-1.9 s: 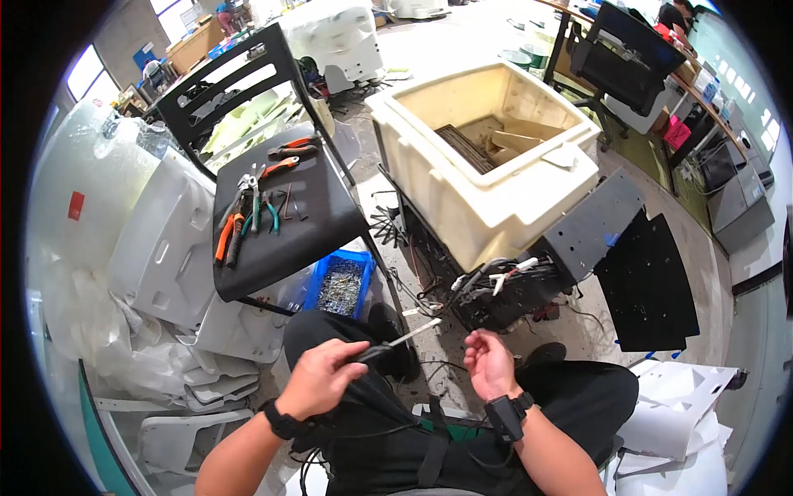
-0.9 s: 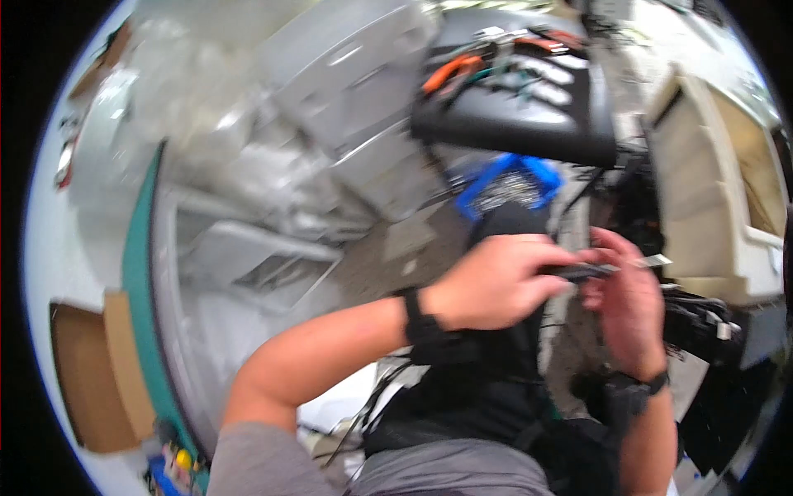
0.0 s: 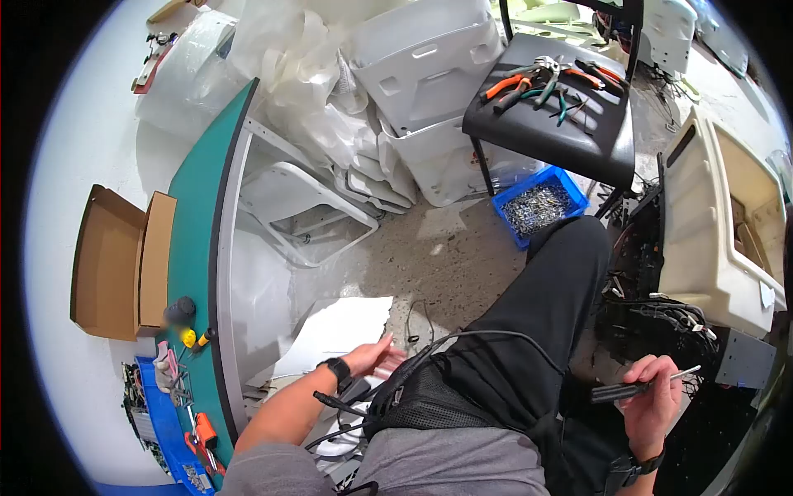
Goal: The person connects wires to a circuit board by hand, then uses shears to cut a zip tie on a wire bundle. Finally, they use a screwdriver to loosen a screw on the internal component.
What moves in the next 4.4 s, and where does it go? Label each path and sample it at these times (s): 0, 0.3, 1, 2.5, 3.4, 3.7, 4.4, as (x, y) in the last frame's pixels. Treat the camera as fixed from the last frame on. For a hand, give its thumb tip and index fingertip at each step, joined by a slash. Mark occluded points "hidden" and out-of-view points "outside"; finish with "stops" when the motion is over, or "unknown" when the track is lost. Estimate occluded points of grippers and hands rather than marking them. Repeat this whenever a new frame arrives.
black-handled screwdriver: (643, 386) (656, 397) (655, 402) (650, 407) (636, 385) (639, 363) (634, 350)
left hand: (390, 334)/(404, 357) (395, 365)/(404, 388) (401, 372)/(411, 392) (391, 330)/(400, 334) (651, 193)/(640, 205) (644, 319)/(637, 316) (613, 351)/(624, 331)
right hand: (670, 365)/(646, 379) (684, 376)/(660, 388) (678, 384)/(656, 396) (671, 392)/(650, 400) (646, 373)/(634, 375) (647, 356)/(637, 351) (647, 345)/(633, 341)

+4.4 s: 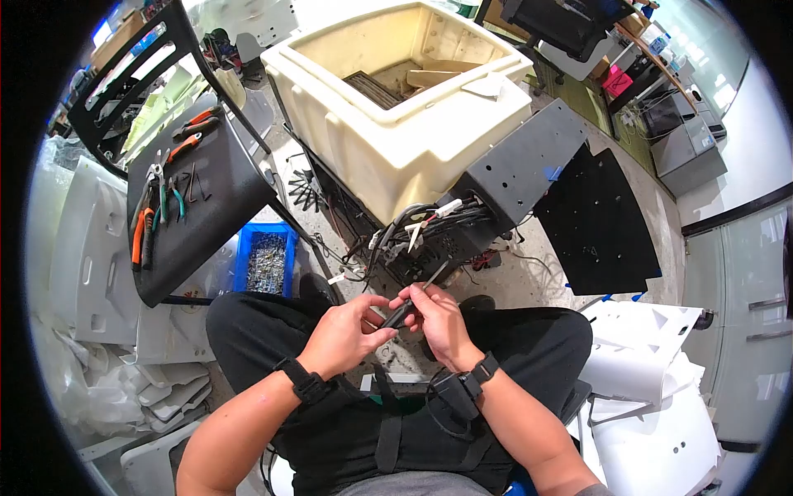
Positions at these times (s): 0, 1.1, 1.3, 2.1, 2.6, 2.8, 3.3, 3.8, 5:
black-handled screwdriver: (410, 304) (389, 282) (389, 279) (381, 273) (385, 268) (387, 270) (389, 272) (387, 274) (381, 275)
left hand: (391, 334)/(382, 304) (379, 314)/(369, 295) (377, 310)/(369, 291) (370, 294)/(363, 280) (374, 286)/(368, 278) (381, 283)/(372, 283) (382, 270)/(382, 290) (378, 295)/(366, 285) (364, 279)/(367, 300)
right hand: (416, 284)/(400, 298) (391, 262)/(380, 275) (392, 259)/(380, 272) (393, 263)/(377, 264) (394, 261)/(382, 261) (402, 267)/(390, 269) (397, 268)/(380, 258) (393, 266)/(383, 255) (385, 270)/(377, 261)

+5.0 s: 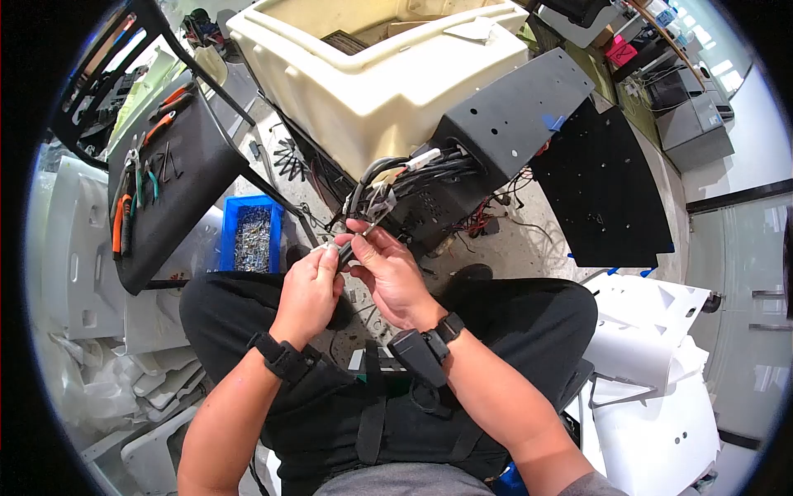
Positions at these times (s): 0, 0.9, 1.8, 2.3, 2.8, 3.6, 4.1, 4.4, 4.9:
left hand: (334, 249)/(340, 273) (333, 250)/(349, 275) (342, 262)/(336, 265) (341, 267)/(327, 251) (338, 253)/(355, 279) (340, 261)/(346, 280) (343, 264)/(332, 254) (343, 261)/(351, 274) (346, 269)/(334, 254)

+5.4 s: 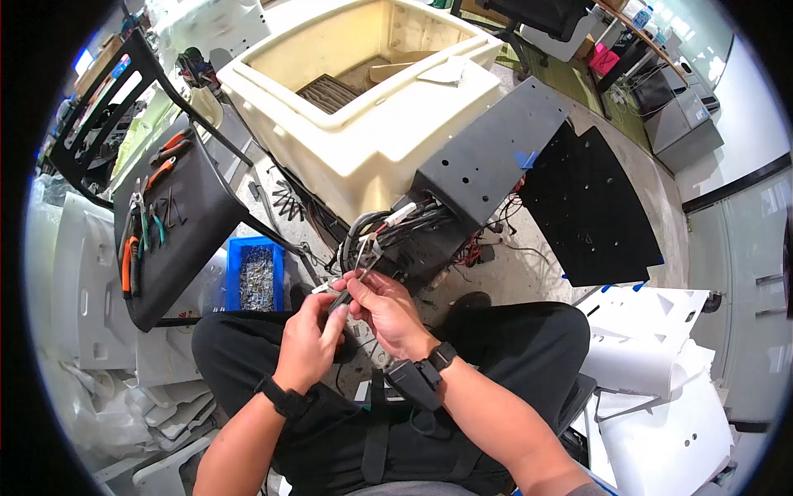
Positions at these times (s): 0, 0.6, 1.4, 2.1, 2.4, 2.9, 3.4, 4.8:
left hand: (342, 307)/(338, 310) (328, 297)/(336, 309) (326, 300)/(338, 315) (334, 297)/(339, 313) (331, 296)/(338, 314) (329, 293)/(339, 311) (339, 313)/(329, 306) (308, 312)/(316, 336)
right hand: (351, 279)/(344, 278) (352, 282)/(344, 274) (353, 277)/(345, 275) (363, 279)/(351, 273) (353, 279)/(344, 273) (369, 273)/(358, 270) (351, 280)/(341, 279) (390, 238)/(388, 245)

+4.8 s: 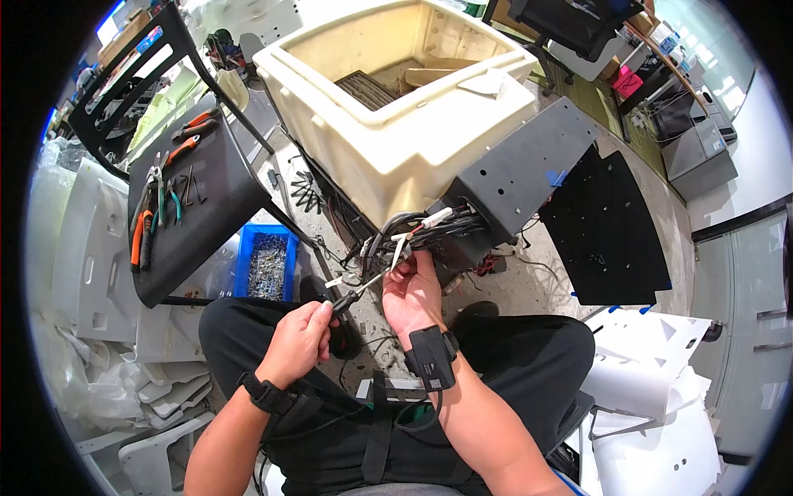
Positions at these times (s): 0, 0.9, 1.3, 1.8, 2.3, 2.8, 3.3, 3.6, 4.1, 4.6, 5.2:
black-handled screwdriver: (356, 294) (209, 307) (277, 315) (387, 312) (402, 306) stops
left hand: (328, 304)/(332, 329) (192, 322)/(203, 340) (259, 332)/(260, 335) (367, 340)/(354, 322) (389, 340)/(375, 316) (402, 336)/(388, 324) (406, 319)/(389, 326) (403, 311)/(400, 341) (397, 326)/(384, 322) (387, 308)/(394, 337) (391, 306)/(389, 326)
right hand: (416, 240)/(413, 246) (290, 286)/(289, 300) (309, 308)/(303, 306) (398, 298)/(387, 295) (414, 288)/(398, 288) (416, 291)/(400, 294) (436, 290)/(414, 294) (420, 299)/(401, 292) stops

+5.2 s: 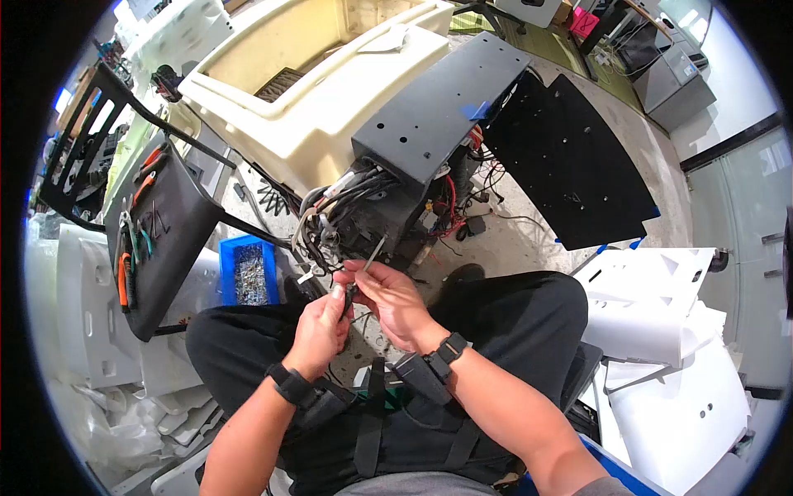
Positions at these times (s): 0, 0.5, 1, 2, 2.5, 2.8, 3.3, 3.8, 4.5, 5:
left hand: (337, 288)/(343, 308) (345, 308)/(335, 305) (340, 298)/(353, 321) (340, 297)/(355, 313) (352, 300)/(346, 304) (342, 293)/(355, 316) (343, 300)/(347, 311) (351, 306)/(341, 300) (348, 310)/(338, 303) (338, 295)/(353, 320)

